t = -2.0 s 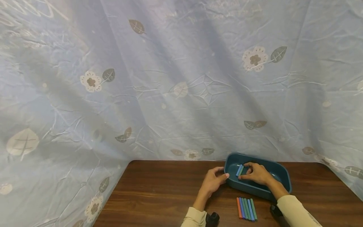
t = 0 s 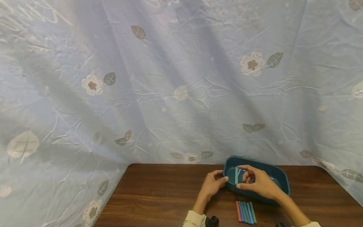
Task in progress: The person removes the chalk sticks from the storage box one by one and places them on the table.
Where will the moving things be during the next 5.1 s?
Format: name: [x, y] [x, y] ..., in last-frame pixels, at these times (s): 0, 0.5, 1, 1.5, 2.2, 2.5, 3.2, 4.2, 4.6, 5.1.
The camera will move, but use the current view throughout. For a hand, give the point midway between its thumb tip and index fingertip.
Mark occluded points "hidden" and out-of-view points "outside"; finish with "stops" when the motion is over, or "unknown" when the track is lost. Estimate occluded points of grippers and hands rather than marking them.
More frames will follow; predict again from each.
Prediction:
green chalk stick: [237, 175] [242, 187] [249, 199] [255, 209] [257, 212] stops
right hand: [236, 175] [243, 186] [249, 198] [255, 207] [256, 211] [256, 211] [253, 209] [241, 184] [239, 173] [241, 170]

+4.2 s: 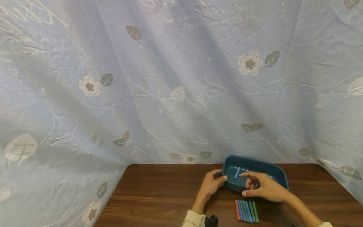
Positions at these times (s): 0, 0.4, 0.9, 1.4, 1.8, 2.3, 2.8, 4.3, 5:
blue chalk stick: [237, 173] [237, 173] [237, 173] [237, 173] [238, 172] [238, 172] [237, 172] [246, 185] [257, 208]
right hand: [240, 183] [238, 173] [239, 169] [237, 169] [238, 171] [237, 172] [237, 172] [246, 184] [256, 205]

